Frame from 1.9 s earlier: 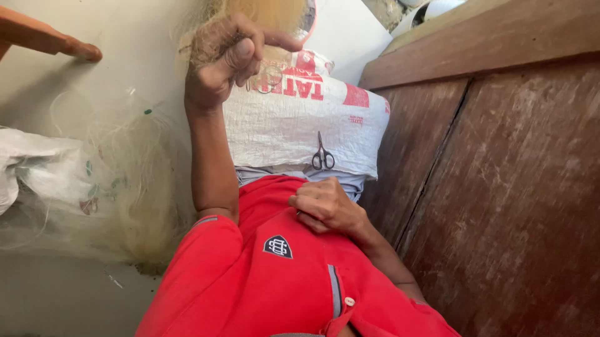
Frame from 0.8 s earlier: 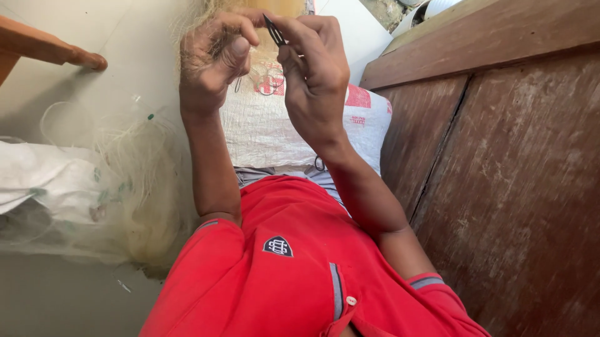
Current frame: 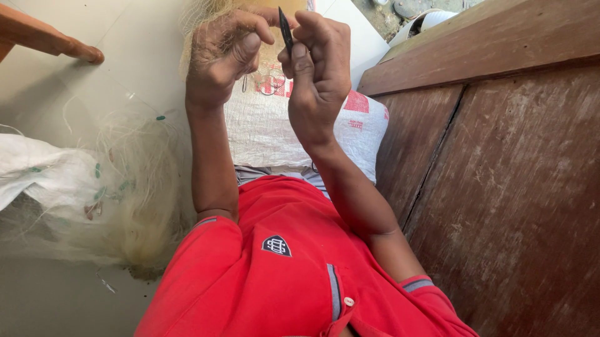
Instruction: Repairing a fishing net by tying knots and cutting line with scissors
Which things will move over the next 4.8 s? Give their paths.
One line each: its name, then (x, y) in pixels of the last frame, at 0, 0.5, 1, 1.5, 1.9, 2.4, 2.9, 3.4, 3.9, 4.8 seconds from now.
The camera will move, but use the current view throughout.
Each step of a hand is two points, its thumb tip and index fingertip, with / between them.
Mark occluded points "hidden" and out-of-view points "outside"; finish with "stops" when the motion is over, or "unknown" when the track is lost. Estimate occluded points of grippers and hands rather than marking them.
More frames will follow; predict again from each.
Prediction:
black netting needle: (286, 33) (288, 26) (320, 31) (347, 35) (293, 27) (420, 23) (483, 98) hidden hidden hidden
yellowish fishing net with rings: (255, 37) (238, 38) (245, 54) (249, 48) (255, 42) (265, 43) (275, 49) (280, 41) stops
left hand: (259, 41)/(266, 43) (269, 44)/(273, 34) (230, 48)/(244, 52) (245, 48)/(249, 55) (246, 47)/(251, 48) (254, 39)/(255, 41) (252, 34)/(257, 35) (256, 29)/(259, 29) (250, 34)/(257, 35) (240, 21)/(242, 35)
right hand: (295, 44)/(301, 18) (256, 3)/(267, 7) outside/(387, 3) (358, 27)/(354, 12) (299, 42)/(290, 8) (489, 23)/(481, 46) (454, 120)/(450, 118) (528, 79)/(512, 83) outside/(593, 63) (560, 61)/(529, 84)

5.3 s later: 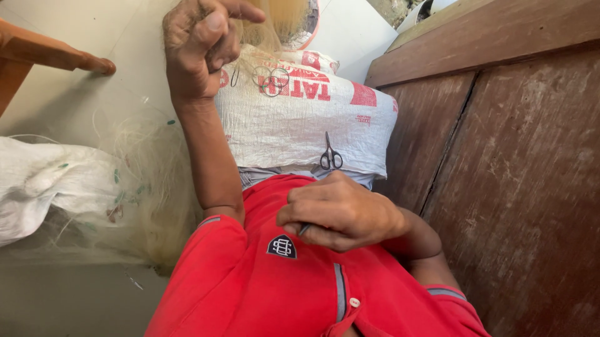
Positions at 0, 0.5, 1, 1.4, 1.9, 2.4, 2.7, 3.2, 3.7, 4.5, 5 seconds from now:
black netting needle: (305, 229) (309, 215) (282, 228) (368, 228) (545, 104) (311, 246) (209, 228) (240, 133) (278, 18) (278, 22) (273, 28)
yellowish fishing net with rings: (260, 34) (259, 38) (261, 44) (257, 48) (251, 52) (252, 43) (259, 41) (244, 45) (236, 55) (234, 58) (240, 56)
left hand: (217, 24)/(219, 35) (233, 9)/(233, 20) (247, 12)/(255, 0) (243, 22)/(252, 16) (246, 38)/(238, 54) (223, 30)/(235, 40) (253, 62)/(246, 55) (215, 25)/(235, 63) (219, 23)/(240, 58) (223, 22)/(243, 57) (241, 24)/(261, 31)
right hand: (298, 228)/(285, 221) (298, 210)/(288, 206) (280, 224)/(270, 215) (346, 240)/(336, 239) (531, 115)/(524, 128) (297, 245)/(282, 236) (207, 219)/(184, 201) (322, 93)/(303, 68) (294, 14)/(286, 9) (295, 17)/(284, 20) (269, 33)/(277, 34)

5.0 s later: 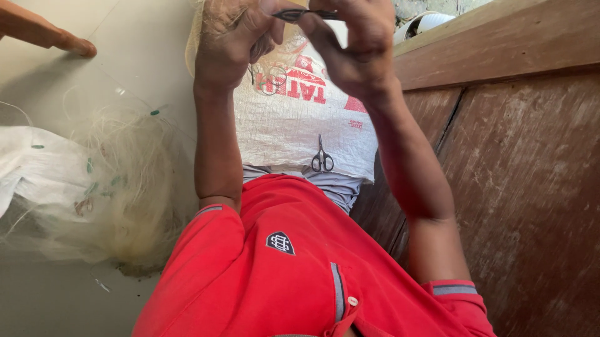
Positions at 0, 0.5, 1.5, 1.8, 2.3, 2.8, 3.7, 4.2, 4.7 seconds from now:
black netting needle: (305, 15) (303, 10) (300, 1) (287, 13) (253, 33) hidden hidden hidden (414, 225)
yellowish fishing net with rings: (264, 39) (274, 32) (267, 36) (260, 39) (253, 43) (247, 41) (244, 36) (249, 38) (251, 39)
left hand: (271, 8)/(289, 18) outside/(266, 37) (247, 2)/(253, 47) (248, 8)/(259, 43) (250, 5)/(261, 21) (249, 6)/(261, 42) (249, 24)/(240, 33) (270, 32)/(245, 34) (274, 28)/(248, 36)
right hand: (300, 19)/(308, 21) (289, 149)/(298, 159) (323, 10)/outside (305, 14)/(305, 8) (282, 33)/(263, 20) (241, 167)/(238, 161) (329, 163)/(326, 155) (376, 187)/(371, 175) (414, 211)/(405, 201)

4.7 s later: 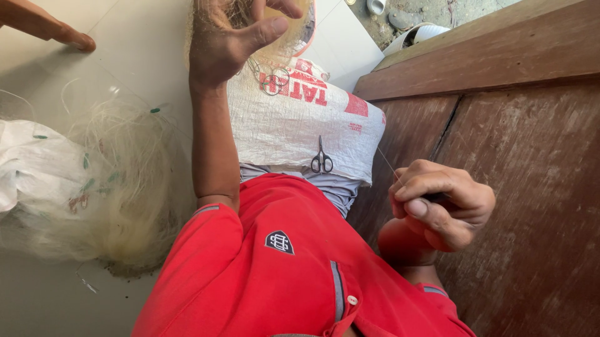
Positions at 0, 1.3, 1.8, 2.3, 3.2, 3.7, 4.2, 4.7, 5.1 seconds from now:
black netting needle: (433, 197) (324, 143) (290, 149) (288, 121) stops
small black-handled scissors: (321, 157) (321, 157) (321, 157) (328, 148) (328, 147) (326, 149) outside outside outside
yellowish fishing net with rings: (262, 36) (278, 28) (276, 9) outside outside outside outside outside (260, 2)
left hand: (285, 26)/(259, 33) (261, 10)/outside (261, 19)/(244, 4) (261, 21)/(251, 12) (272, 28)/(261, 16) (277, 31)/(264, 19) (272, 38)/(258, 23) (265, 37)/(250, 21) (267, 39)/(255, 22)
right hand: (416, 204)/(408, 195) (328, 131)/(320, 124) (291, 143)/(287, 134) (331, 145)/(329, 138) (321, 160)/(326, 153) (316, 164)/(328, 151) outside outside outside

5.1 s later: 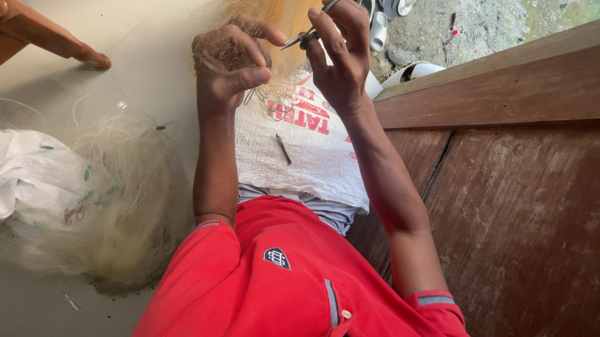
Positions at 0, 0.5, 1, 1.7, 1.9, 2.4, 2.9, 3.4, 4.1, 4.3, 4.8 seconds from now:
black netting needle: (283, 149) (283, 149) (283, 149) (283, 149) (283, 149) (283, 149) (283, 149) (283, 149) (283, 149) (283, 149) (273, 160)
small black-handled scissors: (308, 35) (315, 40) (312, 40) (308, 42) (305, 48) (360, 144) (358, 178) (354, 190) (351, 185) stops
yellowish fishing net with rings: (264, 49) (266, 54) (264, 56) (263, 57) (263, 58) (280, 46) (297, 74) (299, 75) (298, 72) (296, 80) (284, 92)
left hand: (268, 79)/(258, 65) (267, 80)/(260, 67) (268, 84)/(258, 70) (268, 83)/(259, 69) (267, 84)/(258, 70) (225, 28)/(224, 17) (200, 56)/(204, 53) (170, 77)/(182, 74) (138, 86)/(145, 62) (114, 95)/(109, 56) (110, 132)/(114, 97)
right hand: (304, 35)/(308, 16) (308, 38)/(313, 20) (309, 32)/(312, 19) (309, 35)/(308, 22) (305, 36)/(302, 29) (354, 151)/(364, 135) (353, 187)/(360, 182) (332, 188)/(331, 185) (248, 113)/(219, 112) (249, 123)/(234, 125) (274, 181)/(278, 161)

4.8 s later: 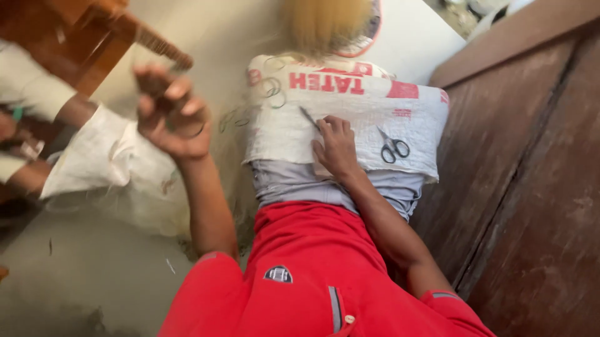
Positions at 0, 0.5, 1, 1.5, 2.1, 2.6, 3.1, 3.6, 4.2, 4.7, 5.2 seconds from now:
black netting needle: (311, 121) (302, 124) (301, 136) (300, 157) (293, 147) stops
small black-handled scissors: (391, 146) (391, 146) (391, 146) (391, 146) (391, 146) (391, 146) (391, 146) (391, 146) (391, 146) (391, 146) (363, 161)
yellowish fishing net with rings: (309, 37) (289, 20) (285, 20) (286, 34) (273, 37) (278, 36) (307, 69) (294, 81) (286, 81) (264, 62) (257, 61)
left hand: (143, 103)/(136, 67) (167, 92)/(175, 80) (203, 88)/(200, 85) (250, 108)/(244, 107) (263, 93)/(257, 92) (261, 108)/(246, 108) (258, 55)/(280, 66) (272, 89)/(275, 71) (269, 90)/(276, 86) (267, 97)/(271, 88) (268, 101)/(275, 91)
right hand: (315, 143)/(318, 121) (313, 133)/(318, 131) (307, 144)/(307, 134) (298, 162)/(301, 155) (324, 143)/(324, 137) (333, 86)/(327, 85) (341, 128)/(345, 132) (326, 132)/(330, 132) (323, 136)/(326, 134) (316, 148)/(315, 136) (365, 181)/(368, 175)

